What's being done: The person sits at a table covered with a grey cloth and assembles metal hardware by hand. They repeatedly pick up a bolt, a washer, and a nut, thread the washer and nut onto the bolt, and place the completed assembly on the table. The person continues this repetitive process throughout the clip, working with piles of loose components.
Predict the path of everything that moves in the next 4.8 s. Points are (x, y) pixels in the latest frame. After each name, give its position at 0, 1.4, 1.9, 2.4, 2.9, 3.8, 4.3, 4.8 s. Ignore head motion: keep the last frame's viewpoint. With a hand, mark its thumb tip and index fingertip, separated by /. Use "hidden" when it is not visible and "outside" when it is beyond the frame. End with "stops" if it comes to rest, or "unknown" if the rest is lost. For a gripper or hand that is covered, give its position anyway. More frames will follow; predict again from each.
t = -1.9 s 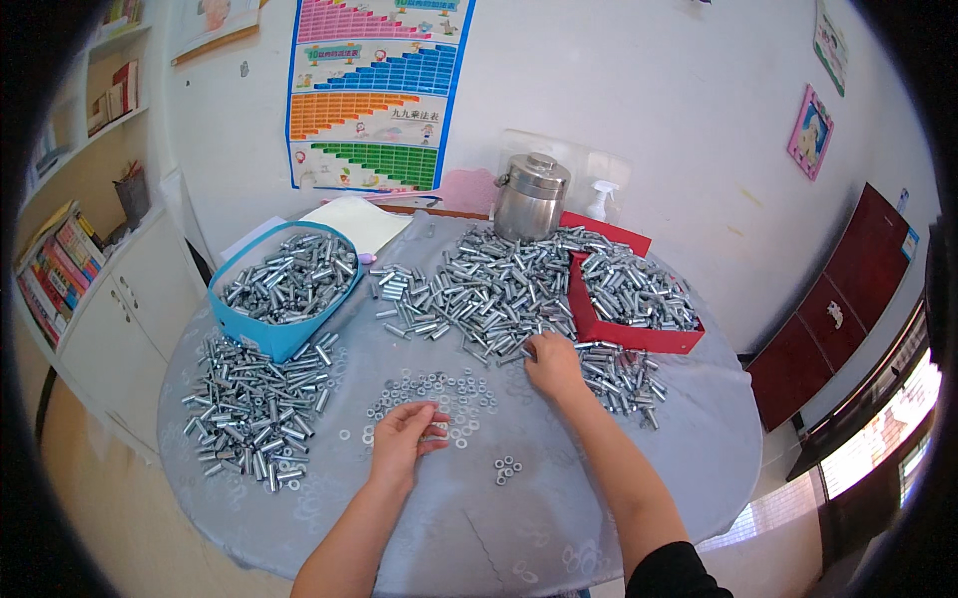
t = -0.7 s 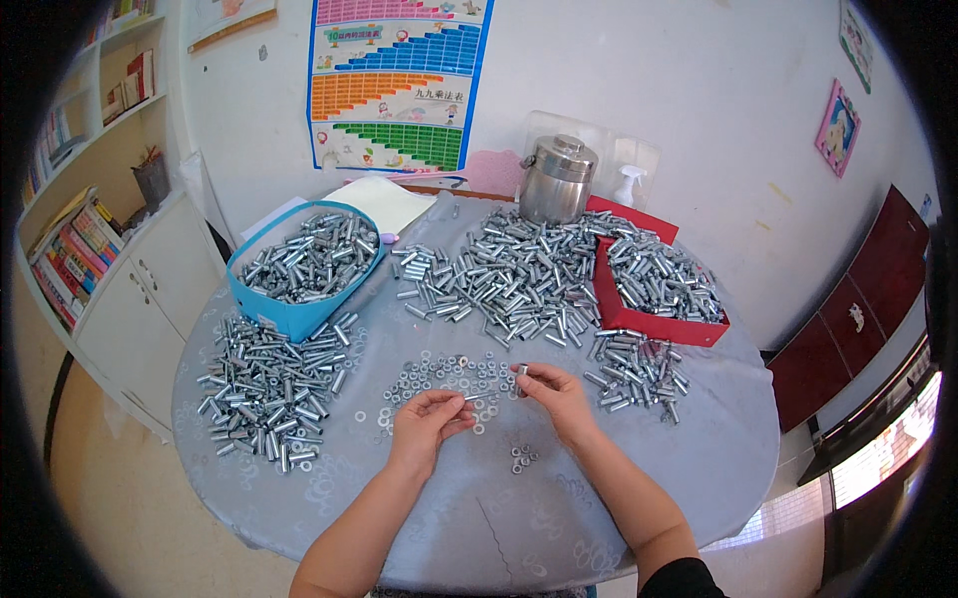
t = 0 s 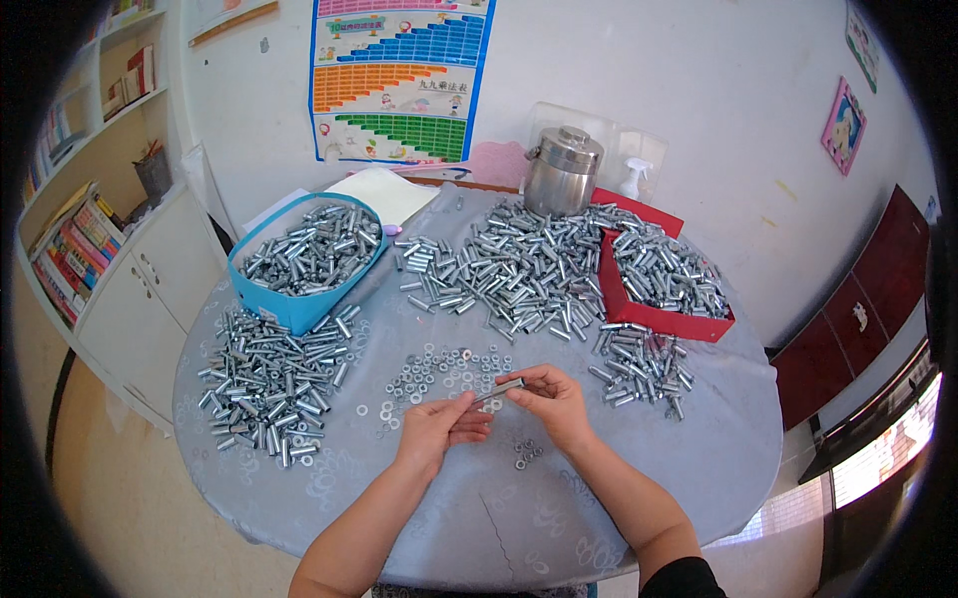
silver sleeve bolt: (497, 390) (481, 388) (485, 398) (485, 400) (476, 391) (487, 400) (482, 398) (481, 395)
left hand: (469, 395)/(479, 406) (459, 392)/(465, 391) (466, 398)/(473, 401) (467, 398)/(475, 403) (456, 391)/(462, 394) (466, 399)/(473, 405) (463, 396)/(471, 400) (460, 394)/(467, 400)
right hand: (511, 396)/(509, 379) (511, 390)/(510, 383) (513, 386)/(508, 382) (503, 401)/(499, 387) (505, 402)/(504, 390) (514, 383)/(505, 384) (521, 387)/(529, 378) (508, 399)/(504, 381)

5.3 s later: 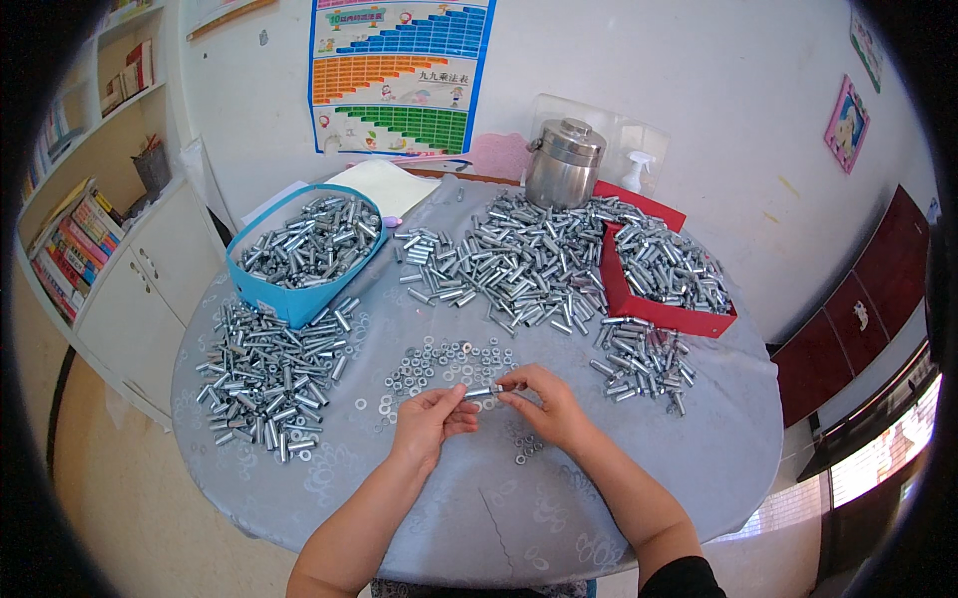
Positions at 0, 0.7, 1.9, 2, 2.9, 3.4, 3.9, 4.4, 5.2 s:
silver sleeve bolt: (479, 392) (475, 386) (605, 321) (646, 317) hidden hidden hidden hidden hidden
silver sleeve bolt: hidden hidden hidden hidden (557, 323) (556, 320) (493, 392) (499, 391) (484, 394)
left hand: (461, 388)/(466, 397) (454, 383)/(461, 392) (450, 381)/(464, 381) (448, 379)/(462, 380) (448, 382)/(459, 378) (453, 383)/(464, 378) (482, 401)/(479, 384) (482, 395)/(491, 401) (472, 391)/(472, 406)
right hand: (507, 395)/(509, 386) (517, 379)/(501, 386) (608, 331)/(614, 319) (646, 326)/(654, 317) (567, 328)/(565, 321) (567, 320)/(561, 314) (495, 404)/(496, 395) (515, 374)/(483, 363) (497, 392)/(483, 379)

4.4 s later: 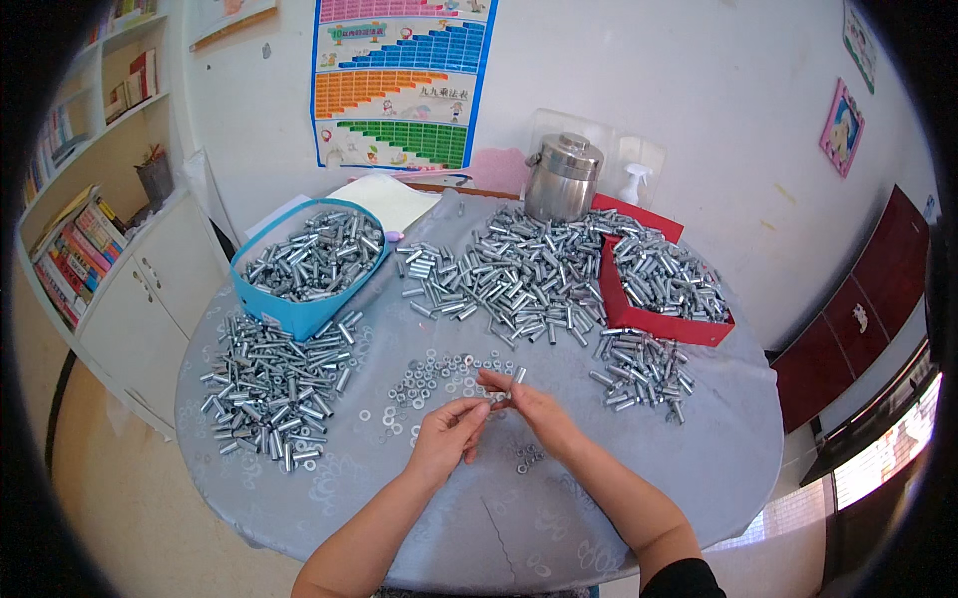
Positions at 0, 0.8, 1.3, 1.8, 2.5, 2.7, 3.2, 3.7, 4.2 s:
silver sleeve bolt: (500, 402) (486, 405) (471, 404) (472, 415) (473, 421) (474, 420) (474, 399) (476, 400) hidden
flat metal washer: hidden hidden (508, 385) (497, 407) (483, 414) (481, 412) hidden hidden hidden
left hand: (484, 406)/(493, 412) (474, 402)/(474, 417) (463, 398)/(464, 407) (469, 404)/(465, 413) (473, 409)/(474, 415) (473, 407)/(473, 414) (463, 400)/(464, 403) (464, 401)/(466, 405) unknown
right hand: (515, 385)/(485, 375) (499, 403)/(484, 390) (511, 390)/(511, 382) (502, 412)/(507, 408) (490, 417)/(491, 408) (492, 416)/(487, 406) (520, 384)/(517, 378) (512, 397)/(515, 387) (506, 402)/(504, 392)

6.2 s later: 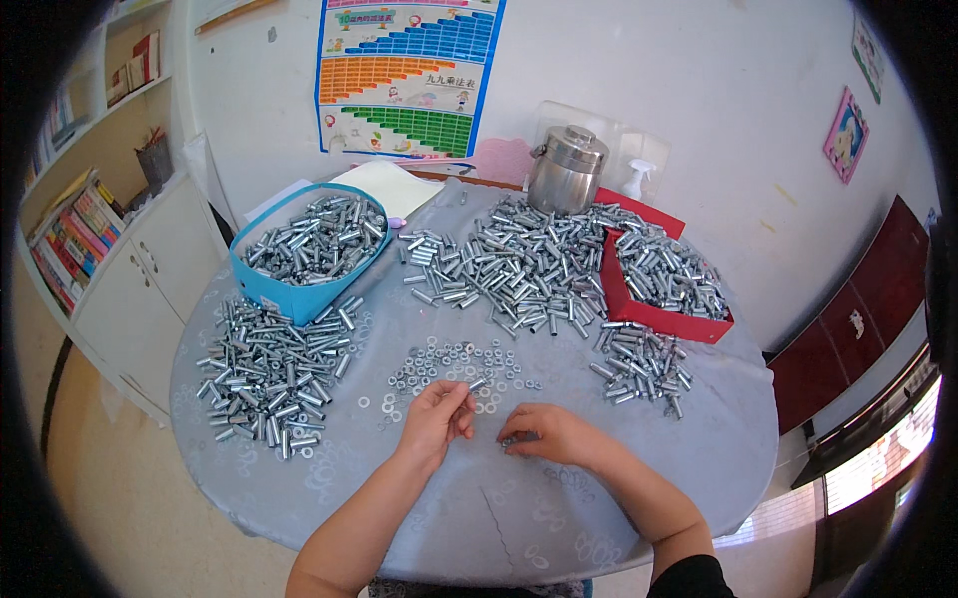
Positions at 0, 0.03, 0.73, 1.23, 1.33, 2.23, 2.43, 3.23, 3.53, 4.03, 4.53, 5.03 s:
silver sleeve bolt: (476, 384) (478, 384) (490, 401) (488, 395) (488, 397) (490, 402) (492, 398) hidden hidden hidden hidden hidden
silver sleeve bolt: hidden hidden hidden hidden hidden hidden hidden hidden hidden (518, 320) (490, 388) (481, 388)
small hex nut: (504, 443) (504, 441) (504, 399) (501, 391) (502, 393) (504, 400) (509, 395) hidden hidden hidden hidden hidden
left hand: (462, 385)/(464, 392) (462, 385)/(464, 392) (476, 395)/(476, 409) (469, 390)/(471, 402) (470, 390)/(472, 402) (488, 409)/(489, 399) (488, 407)/(488, 393) (457, 388)/(462, 380) (458, 388)/(463, 379) (462, 388)/(467, 381) (481, 398)/(478, 382) (454, 382)/(456, 379)
right hand: (512, 452)/(505, 438) (513, 451)/(505, 436) (512, 401)/(507, 394) (524, 382)/(508, 395) (523, 381)/(507, 395) (512, 389)/(504, 398) (511, 398)/(504, 388) (567, 342)/(576, 330) (552, 326)/(566, 318) (526, 322)/(521, 316) (501, 397)/(500, 381) (510, 399)/(506, 382)

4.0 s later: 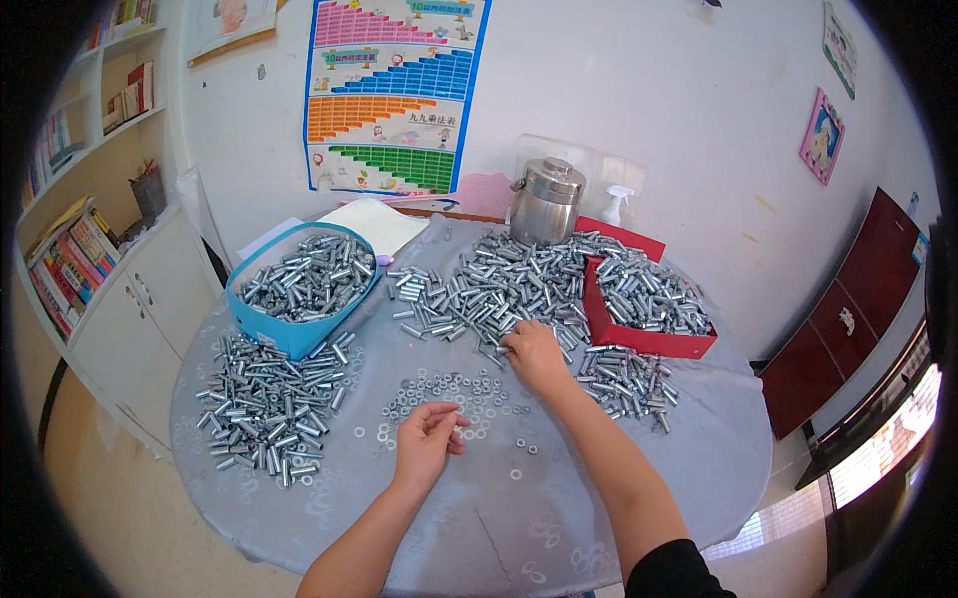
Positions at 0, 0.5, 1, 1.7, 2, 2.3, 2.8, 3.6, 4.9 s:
silver sleeve bolt: (506, 350) (480, 414) (472, 415) (482, 430) (494, 431) (471, 414) (469, 418) (481, 414) (470, 409)
left hand: (453, 416)/(459, 409) (472, 425)/(469, 410) (446, 410)/(448, 408) (469, 425)/(471, 426) (478, 433)/(478, 427) (457, 417)/(458, 416) (456, 417)/(457, 420) (464, 418)/(466, 416) (453, 416)/(455, 413)
right hand: (513, 351)/(508, 346) (491, 423)/(490, 408) (500, 424)/(496, 409) (490, 435)/(484, 416) (490, 440)/(485, 415) (510, 409)/(513, 393) (507, 410)/(511, 403) (501, 409)/(495, 402) (491, 422)/(493, 417)

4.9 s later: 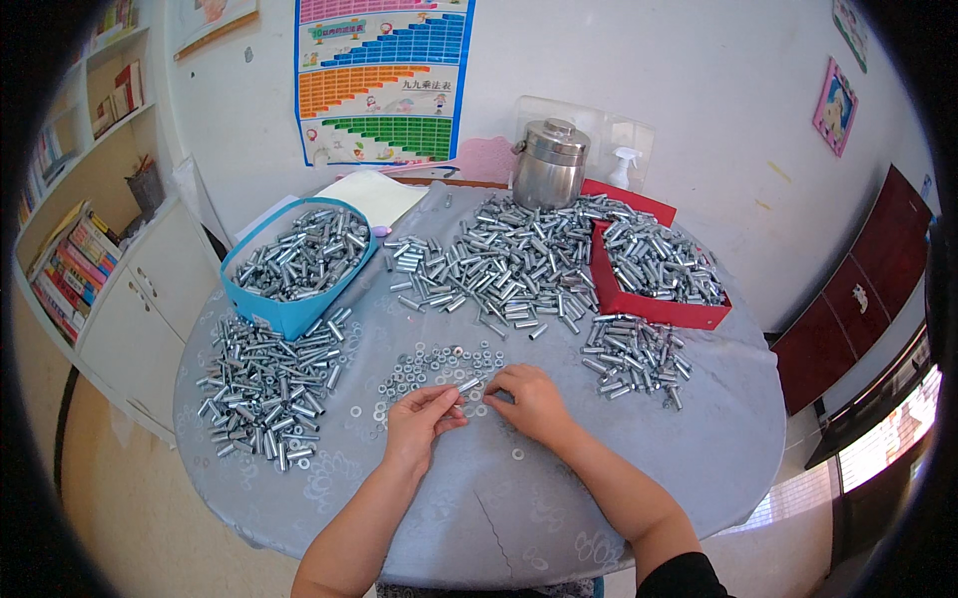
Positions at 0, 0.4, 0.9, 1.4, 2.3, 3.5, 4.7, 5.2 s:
silver sleeve bolt: hidden hidden hidden hidden hidden hidden (538, 332) (498, 329)
small metal washer: (485, 396) (499, 376) (499, 389) hidden hidden hidden hidden hidden
left hand: (451, 393)/(453, 389) (455, 396)/(457, 391) (461, 401)/(467, 401) (451, 393)/(461, 396) (456, 395)/(462, 397) (456, 394)/(459, 394) (429, 385)/(436, 375) (433, 386)/(441, 378)
right hand: (492, 398)/(494, 392) (505, 380)/(504, 370) (504, 380)/(497, 375) (521, 383)/(523, 374) (504, 390)/(499, 374) (513, 377)/(496, 378) (553, 335)/(547, 329) (501, 335)/(508, 326)

